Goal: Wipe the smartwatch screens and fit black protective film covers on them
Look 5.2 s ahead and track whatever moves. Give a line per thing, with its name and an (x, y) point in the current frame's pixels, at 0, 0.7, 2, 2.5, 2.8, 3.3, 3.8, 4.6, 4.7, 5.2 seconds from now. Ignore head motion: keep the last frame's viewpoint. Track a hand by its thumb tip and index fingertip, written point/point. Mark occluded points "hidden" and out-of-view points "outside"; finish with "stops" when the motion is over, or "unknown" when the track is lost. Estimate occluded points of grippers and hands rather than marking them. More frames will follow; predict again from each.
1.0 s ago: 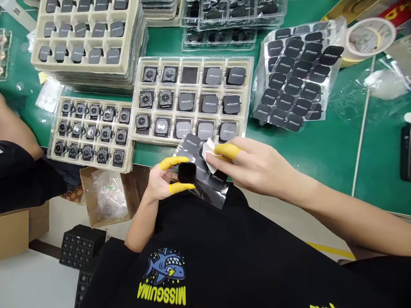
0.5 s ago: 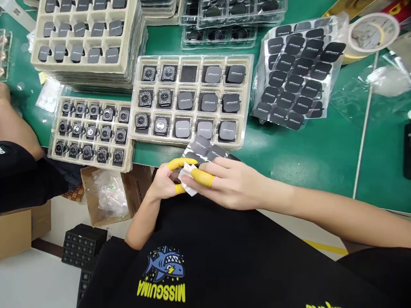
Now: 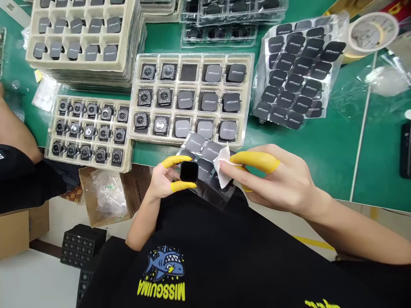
black smartwatch body: (189, 172) (189, 171) (193, 173) (198, 175) (199, 174) (195, 176) (192, 187) (190, 184) (190, 180) (192, 185)
white cleaning cloth: (223, 166) (230, 153) (228, 187) (285, 162) (219, 177) (297, 149) (346, 140) stops
clear sheet of black film covers: (207, 169) (205, 167) (210, 165) (216, 169) (217, 160) (213, 170) (209, 174) (215, 184) stops
left hand: (196, 190)/(190, 160) (196, 188)/(189, 159) (201, 192)/(193, 161) (206, 194)/(199, 164) (207, 195)/(201, 162) (201, 195)/(197, 165) (200, 207)/(192, 173) (193, 204)/(188, 171) (195, 198)/(189, 168) (199, 200)/(193, 171)
right hand: (234, 168)/(216, 171) (244, 153)/(219, 152) (234, 188)/(218, 185) (292, 163)/(277, 160) (221, 181)/(206, 177) (305, 156)/(293, 152) (316, 150)/(342, 135) (226, 174)/(224, 168) (223, 175)/(222, 169) (224, 167)/(227, 177)

